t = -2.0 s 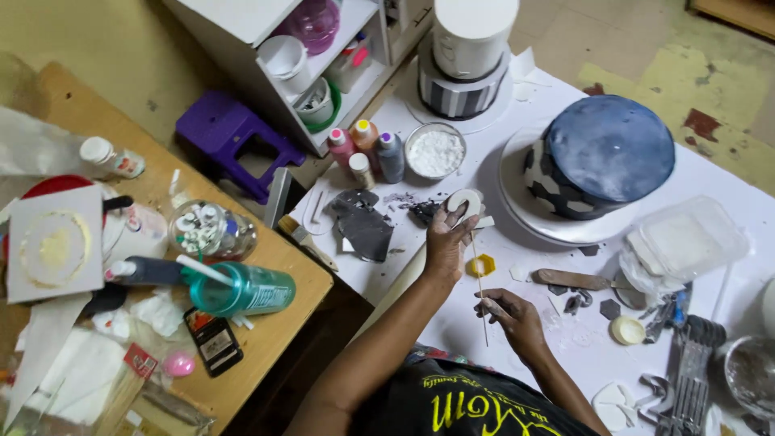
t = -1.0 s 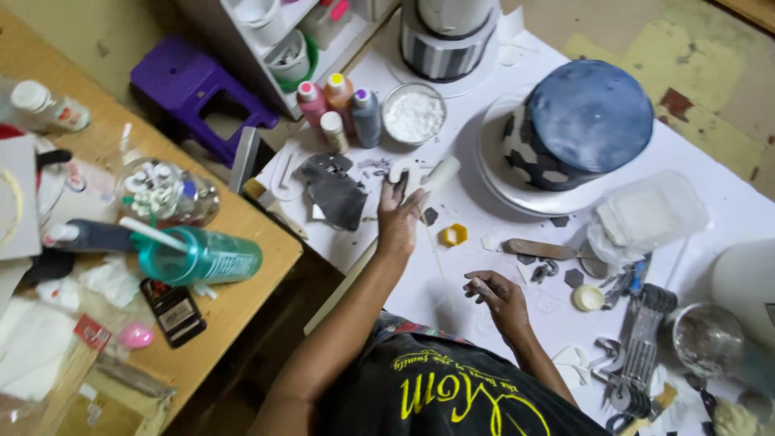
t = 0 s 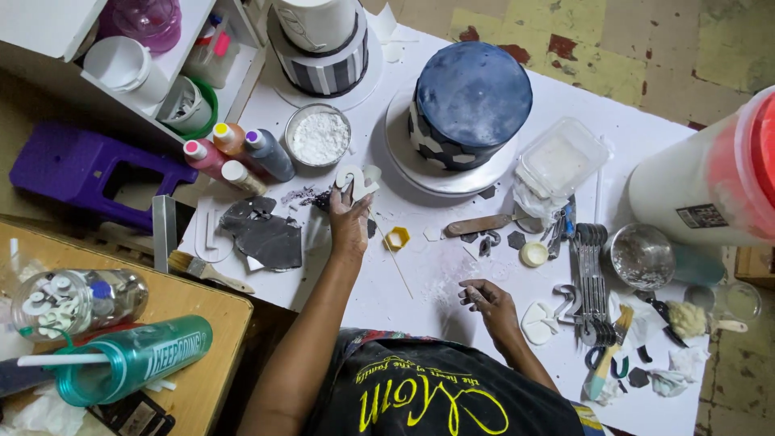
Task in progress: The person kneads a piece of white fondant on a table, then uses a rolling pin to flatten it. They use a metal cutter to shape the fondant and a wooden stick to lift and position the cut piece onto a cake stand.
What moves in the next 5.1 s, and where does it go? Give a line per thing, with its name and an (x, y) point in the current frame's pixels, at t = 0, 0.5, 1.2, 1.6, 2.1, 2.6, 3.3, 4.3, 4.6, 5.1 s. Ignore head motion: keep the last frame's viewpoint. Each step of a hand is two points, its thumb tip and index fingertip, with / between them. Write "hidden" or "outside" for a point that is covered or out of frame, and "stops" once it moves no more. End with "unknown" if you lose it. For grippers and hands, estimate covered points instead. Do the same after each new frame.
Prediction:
white fondant number 2: (355, 183) (381, 187) (366, 172) (364, 161) (385, 167) (388, 193) (434, 223) (397, 200) (394, 196) (392, 185)
thin wooden skewer: (390, 252) (400, 257) (375, 248) (368, 231) (380, 233) (380, 268) (400, 285) (392, 273) (392, 264) (381, 249)
yellow hexagon cutter: (396, 239) (396, 239) (396, 233) (480, 265) (529, 292) (513, 288) stops
left hand: (372, 193)/(343, 174) (395, 203)/(371, 179) (340, 166)/(353, 161) (358, 166)/(352, 150) (392, 181)/(378, 152) (398, 205)/(381, 182) (435, 225)/(431, 209) (408, 215)/(395, 190) (399, 204)/(387, 184) (403, 187)/(388, 173)
right hand: (467, 288)/(461, 283) (463, 296)/(458, 291) (406, 256)/(395, 244) (475, 280)/(471, 278) (526, 305)/(515, 296) (510, 295)/(510, 268) (443, 245)/(450, 232) (440, 274)/(444, 264) (447, 279)/(447, 271) (471, 287)/(469, 280)

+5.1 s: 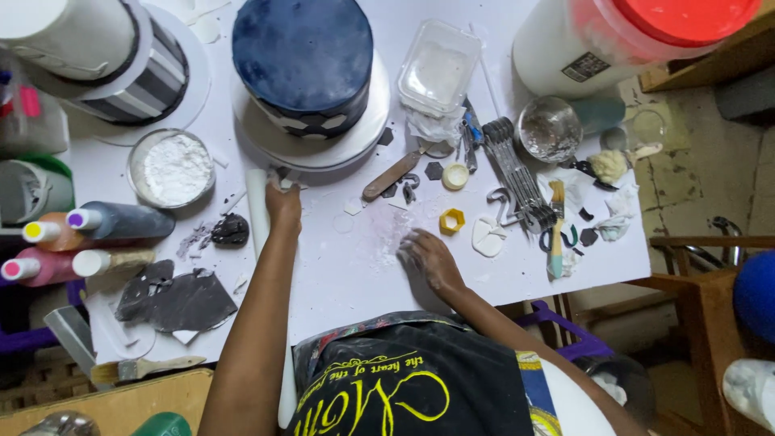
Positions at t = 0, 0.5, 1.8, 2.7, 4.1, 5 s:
thin wooden skewer: (312, 249) (289, 241) stops
lump of white fondant: (488, 236) (484, 234) (466, 242) (465, 237) (466, 247) (478, 242)
small round cream mould: (455, 177) (455, 177) (445, 206) (427, 221) stops
left hand: (299, 179)/(276, 171) (409, 239)/(411, 223) (447, 215)/(448, 193) (462, 244)/(460, 230) (466, 235)/(465, 234) (477, 249)/(472, 237)
right hand: (408, 247)/(404, 239) (473, 239)/(487, 225) (462, 241)/(467, 238) (469, 222)/(471, 234) (470, 246)/(474, 241) (479, 245)/(484, 234)

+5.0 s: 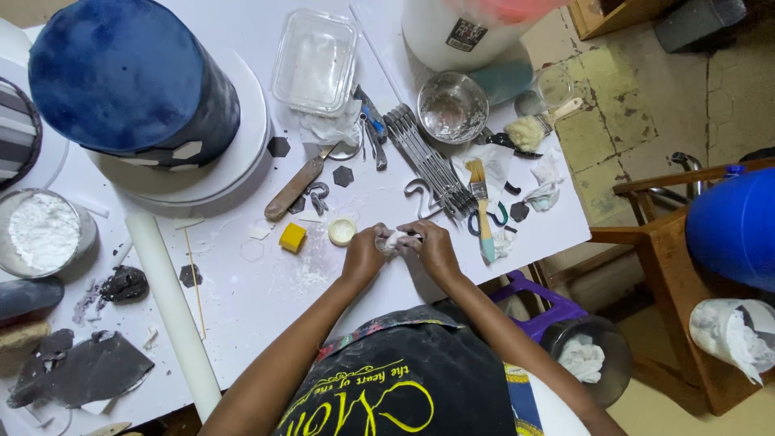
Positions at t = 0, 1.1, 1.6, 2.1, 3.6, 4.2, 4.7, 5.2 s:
lump of white fondant: (396, 242) (388, 240) (390, 249) (392, 229) (414, 242) (375, 243) (371, 237) (366, 230)
small round cream mould: (341, 231) (341, 231) (341, 231) (341, 231) (375, 235) (374, 236) (370, 233) (364, 235)
left hand: (397, 248)/(391, 236) (383, 238)/(381, 238) (387, 255)/(385, 252) (388, 234)/(390, 223) (375, 247)/(368, 226) (378, 257)/(367, 227) (380, 242)/(367, 228) (372, 252)/(370, 237)
right hand: (399, 244)/(402, 232) (392, 247)/(398, 235) (399, 258)/(395, 246) (396, 236)/(393, 228) (431, 208)/(426, 239) (369, 244)/(377, 225) (372, 200)/(375, 220) (360, 206)/(373, 220)

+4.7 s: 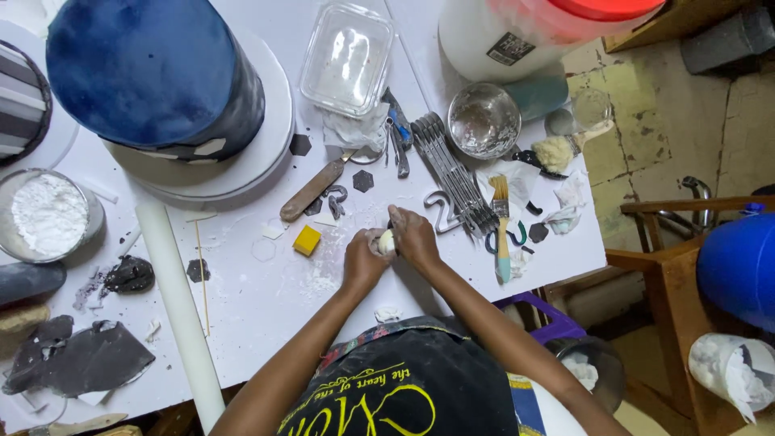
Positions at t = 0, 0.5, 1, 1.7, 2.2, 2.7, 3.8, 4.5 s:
lump of white fondant: (389, 248) (387, 243) (385, 237) hidden hidden hidden hidden (373, 281)
small round cream mould: (386, 242) (382, 247) (382, 233) (393, 262) (383, 267) (384, 273) hidden (371, 283)
left hand: (396, 252)/(384, 236) (390, 265)/(389, 250) (385, 245)/(375, 226) (412, 286)/(394, 244) (398, 282)/(385, 256) (393, 263)/(388, 261) (392, 293)/(382, 275) (396, 299)/(388, 259)
right hand: (392, 209)/(392, 229) (382, 218)/(394, 232) (403, 196)/(385, 217) (390, 226)/(407, 237) (386, 215)/(392, 237) (390, 216)/(381, 225) (360, 254)/(377, 243) (409, 225)/(415, 243)

